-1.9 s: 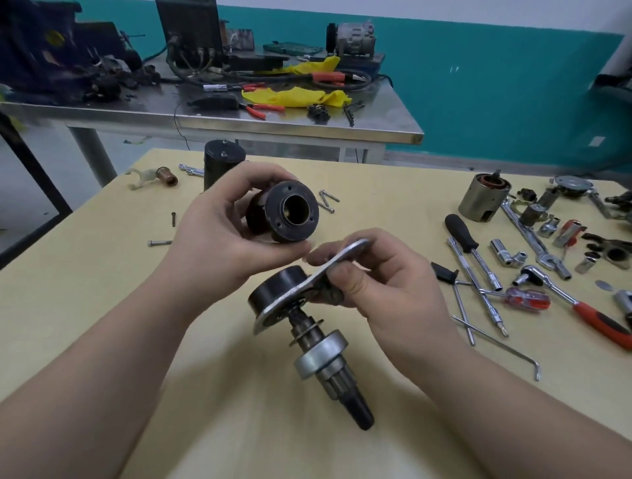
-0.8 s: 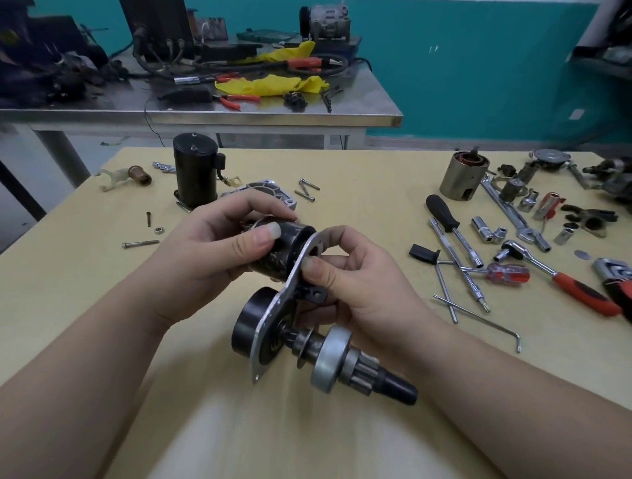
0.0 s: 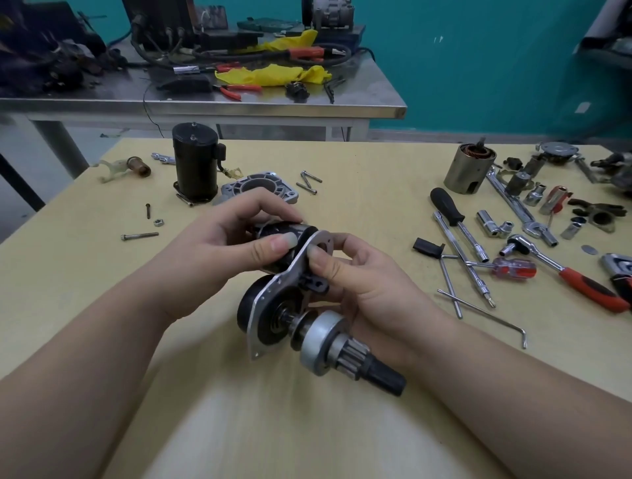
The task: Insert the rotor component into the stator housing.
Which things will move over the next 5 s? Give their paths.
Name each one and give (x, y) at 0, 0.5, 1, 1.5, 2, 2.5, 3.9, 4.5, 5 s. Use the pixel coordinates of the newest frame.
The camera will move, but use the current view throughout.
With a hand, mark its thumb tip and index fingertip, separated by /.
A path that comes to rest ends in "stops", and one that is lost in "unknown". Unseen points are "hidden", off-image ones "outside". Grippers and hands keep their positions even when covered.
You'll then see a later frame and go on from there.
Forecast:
black cylindrical solenoid housing: (282, 245) (287, 245) (278, 233) (277, 246) (277, 259) (277, 271) (296, 233) (292, 234) (299, 237)
pinion rotor shaft with mounting plate: (306, 331) (314, 309) (312, 309) (291, 252) (318, 257) (328, 244) (377, 208) (372, 221) (375, 215)
left hand: (287, 238)/(298, 225) (321, 238)/(325, 235) (305, 242)/(315, 220) (270, 200)/(284, 199) (290, 205)/(312, 208) (278, 192)/(325, 204) (324, 276)/(324, 202) (331, 268)/(327, 205) (321, 259)/(324, 225)
right hand: (305, 257)/(309, 247) (313, 254)/(309, 257) (309, 228)/(316, 242) (275, 312)/(278, 197) (262, 305)/(297, 196) (273, 292)/(314, 189) (348, 228)/(332, 196) (346, 247)/(332, 201) (351, 236)/(327, 200)

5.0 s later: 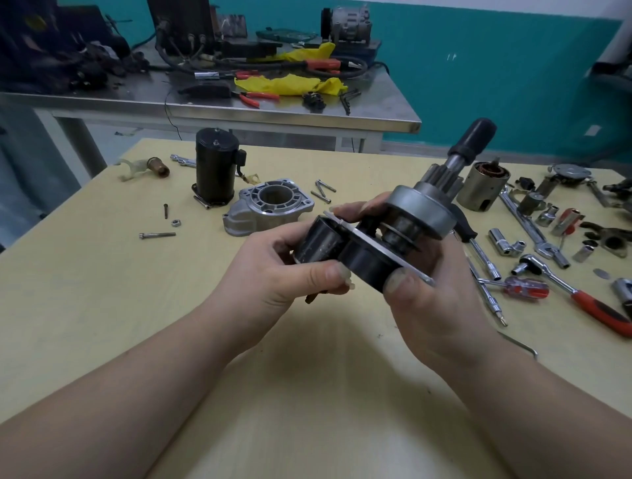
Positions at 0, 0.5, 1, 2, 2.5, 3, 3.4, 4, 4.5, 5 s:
black cylindrical solenoid housing: (319, 246) (320, 248) (318, 250) hidden hidden hidden hidden hidden (295, 263) (301, 278)
pinion rotor shaft with mounting plate: (403, 230) (404, 232) (400, 238) (338, 288) (316, 306) (318, 316) (329, 310) (317, 319) (326, 309) (356, 265)
left hand: (342, 269)/(343, 236) (333, 235)/(353, 239) (330, 220)/(350, 226) unknown
right hand: (382, 250)/(352, 212) (380, 252)/(359, 208) (369, 272)/(348, 222) unknown

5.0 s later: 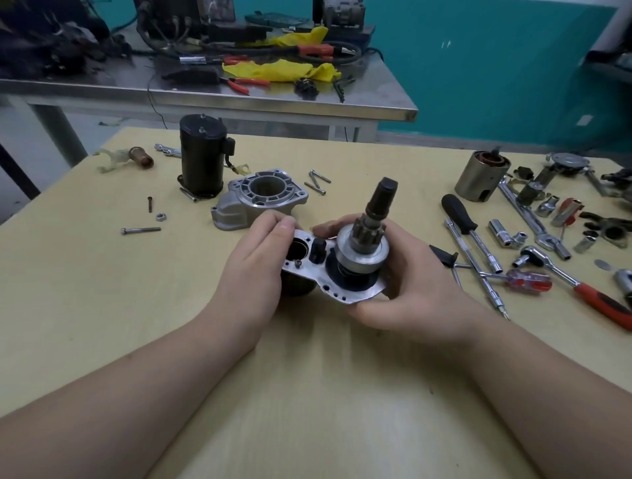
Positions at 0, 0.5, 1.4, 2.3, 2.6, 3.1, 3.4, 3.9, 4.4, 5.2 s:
black cylindrical solenoid housing: (295, 275) (289, 267) (288, 272) (300, 239) (306, 243) (305, 228) (302, 218) (291, 218) (291, 224) (299, 265)
pinion rotor shaft with mounting plate: (354, 260) (347, 271) (344, 249) (361, 221) (366, 221) (364, 223) (369, 222) (361, 222) (361, 220) (353, 222)
left hand: (291, 219)/(295, 243) (285, 221)/(293, 243) (288, 215)/(307, 236) (275, 199)/(292, 208) (266, 171)/(299, 192) (268, 173)/(297, 195) (266, 171)/(292, 180) (234, 163)/(292, 185) (276, 189)/(303, 197) (290, 214)/(310, 219)
right hand: (353, 299)/(333, 234) (343, 306)/(328, 237) (307, 293)/(321, 226) (304, 236)/(324, 220) (316, 229)/(318, 215) (305, 239)/(322, 212) (309, 232)/(326, 212) (303, 236)/(318, 213) (300, 239)/(323, 213) (302, 246)/(336, 212)

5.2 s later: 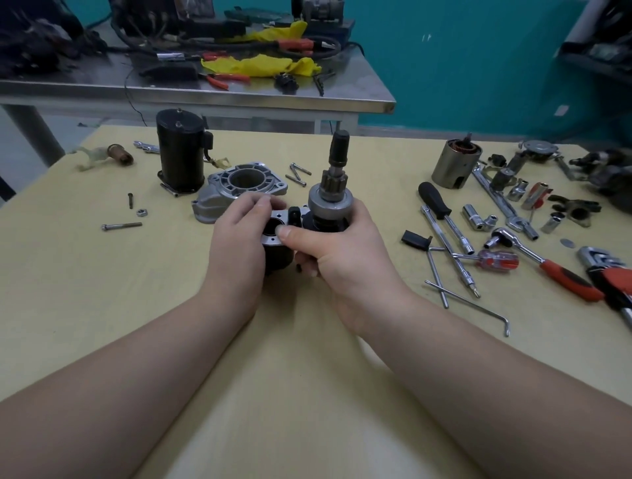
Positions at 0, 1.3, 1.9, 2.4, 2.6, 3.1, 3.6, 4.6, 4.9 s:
pinion rotor shaft with mounting plate: (328, 208) (327, 210) (326, 207) (324, 208) (327, 208) (325, 212) (326, 219) (332, 226) (333, 226)
long chrome extension bar with bit: (449, 250) (453, 254) (460, 172) (399, 204) (431, 122) (293, 75) (297, 105) (303, 117) (304, 118)
left hand: (266, 203)/(286, 208) (261, 199)/(275, 200) (259, 199)/(274, 200) (259, 198)/(273, 199) (260, 198)/(273, 201) (263, 200)/(273, 205) (263, 201)/(277, 203) (264, 201)/(277, 208) (260, 203)/(275, 212)
right hand: (279, 233)/(311, 200) (437, 227)/(452, 235) (456, 160)/(452, 155) (388, 219)/(392, 222) (401, 147)/(401, 145) (279, 129)/(291, 116) (281, 161)/(290, 146) (291, 150)/(297, 126) (295, 151)/(300, 132)

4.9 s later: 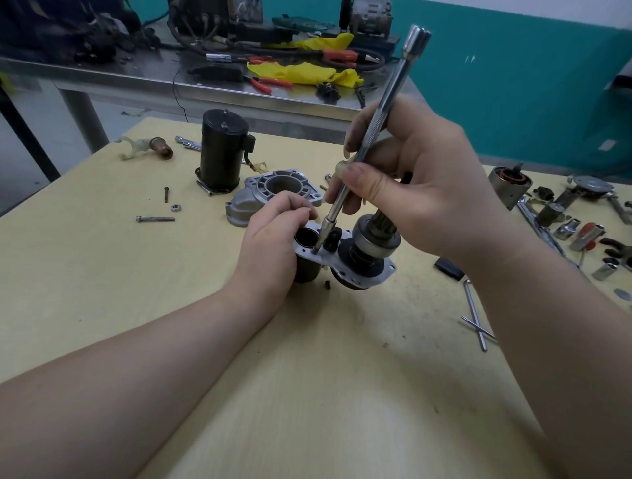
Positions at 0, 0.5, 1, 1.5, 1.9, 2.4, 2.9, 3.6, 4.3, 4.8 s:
black cylindrical solenoid housing: (307, 265) (307, 265) (306, 266) (339, 286) (388, 288) (422, 277) (424, 282) (392, 291) (376, 287) (349, 264)
pinion rotor shaft with mounting plate: (369, 246) (369, 244) (368, 247) (406, 259) (455, 270) (486, 267) (490, 283) (458, 280) (441, 273) (405, 241)
long chrome extension bar with bit: (371, 135) (368, 135) (465, 91) (546, 301) (510, 299) stops
left hand: (297, 213)/(310, 223) (305, 212)/(315, 221) (307, 211)/(314, 217) (335, 229)/(346, 228) (384, 236)/(397, 238) (421, 230)/(435, 230) (429, 235)/(439, 237) (392, 236)/(402, 228) (372, 235)/(383, 226) (344, 208)/(361, 199)
right hand: (348, 167)/(357, 148) (334, 168)/(358, 144) (464, 68)/(458, 70) (523, 282)/(519, 260) (533, 284)/(523, 275) outside outside outside (597, 195)/(583, 194) (502, 253)/(526, 269)

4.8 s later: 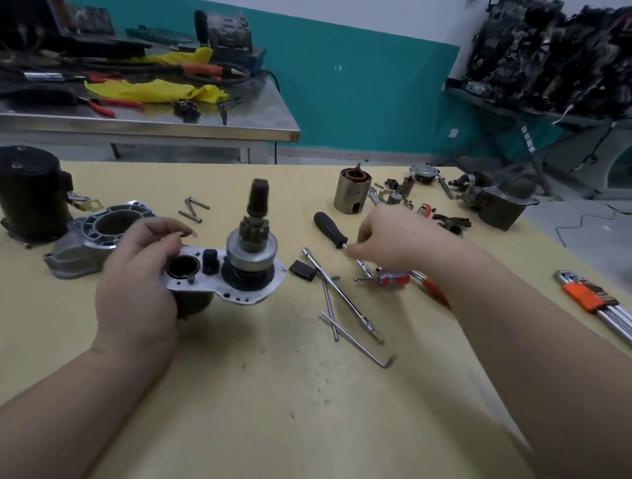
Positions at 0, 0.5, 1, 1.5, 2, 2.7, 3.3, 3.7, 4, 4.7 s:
black cylindrical solenoid housing: (192, 295) (181, 305) (196, 315) (128, 324) (135, 337) stops
pinion rotor shaft with mounting plate: (249, 259) (238, 262) (257, 277) (202, 283) (163, 325) (175, 314) (173, 314) (169, 314) (178, 321) (177, 322)
silver L-shaped hex key: (355, 344) (355, 344) (370, 343) (298, 159) (157, 294) (151, 287) (154, 283) (145, 281) (144, 271) (142, 280)
left hand: (176, 239)/(188, 227) (161, 249)/(174, 239) (181, 259)/(194, 248) (103, 261)/(121, 254) (114, 279)/(127, 275) (111, 282)/(124, 274) (108, 281)/(124, 275) (110, 281)/(123, 276) stops
right hand: (348, 248)/(368, 257) (356, 284)/(372, 291) (345, 317)/(347, 318) (260, 190)/(237, 149) (135, 300)/(105, 293) (162, 275)/(157, 291) (165, 273)/(152, 288) (156, 272)/(153, 291) (137, 272)/(160, 249) (151, 271)/(152, 255)

